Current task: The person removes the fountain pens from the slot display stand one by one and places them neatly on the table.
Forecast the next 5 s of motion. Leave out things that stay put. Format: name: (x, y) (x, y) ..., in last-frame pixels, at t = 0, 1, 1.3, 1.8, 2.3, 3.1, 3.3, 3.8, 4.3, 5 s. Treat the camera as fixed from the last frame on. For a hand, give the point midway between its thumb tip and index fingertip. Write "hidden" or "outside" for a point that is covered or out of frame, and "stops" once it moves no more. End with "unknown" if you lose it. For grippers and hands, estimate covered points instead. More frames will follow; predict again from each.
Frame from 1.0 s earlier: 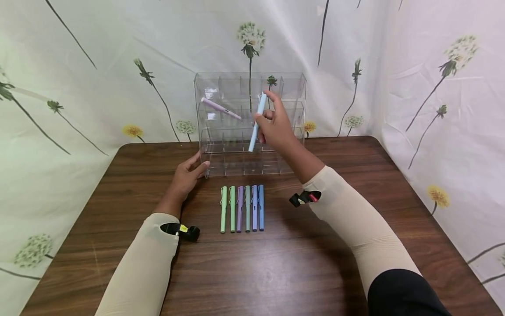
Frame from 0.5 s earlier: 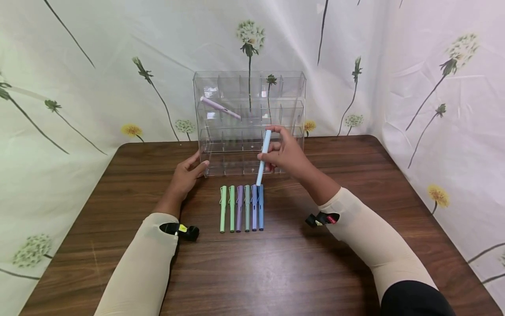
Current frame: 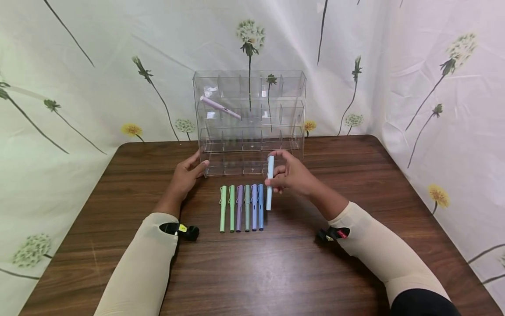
light blue fountain pen: (270, 183) (272, 201) (271, 203) (270, 206) stops
right hand: (257, 167) (259, 186) (257, 188) (255, 192) (256, 192) (255, 179) (251, 170) (237, 129) (220, 103) (205, 105)

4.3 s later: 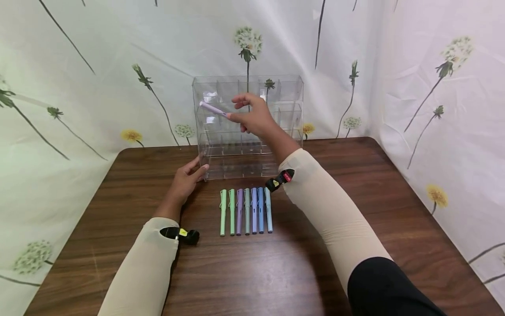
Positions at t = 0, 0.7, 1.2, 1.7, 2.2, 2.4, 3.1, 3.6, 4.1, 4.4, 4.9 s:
pale pink fountain pen: (220, 112) (220, 112) (218, 111) (218, 105) (217, 88) (216, 79) (237, 103) (255, 134) (271, 165) (277, 185) (279, 200)
right hand: (219, 108) (205, 109) (201, 111) (203, 104) (201, 85) (201, 78) (227, 81) (244, 115) (260, 149) (264, 170) (265, 187)

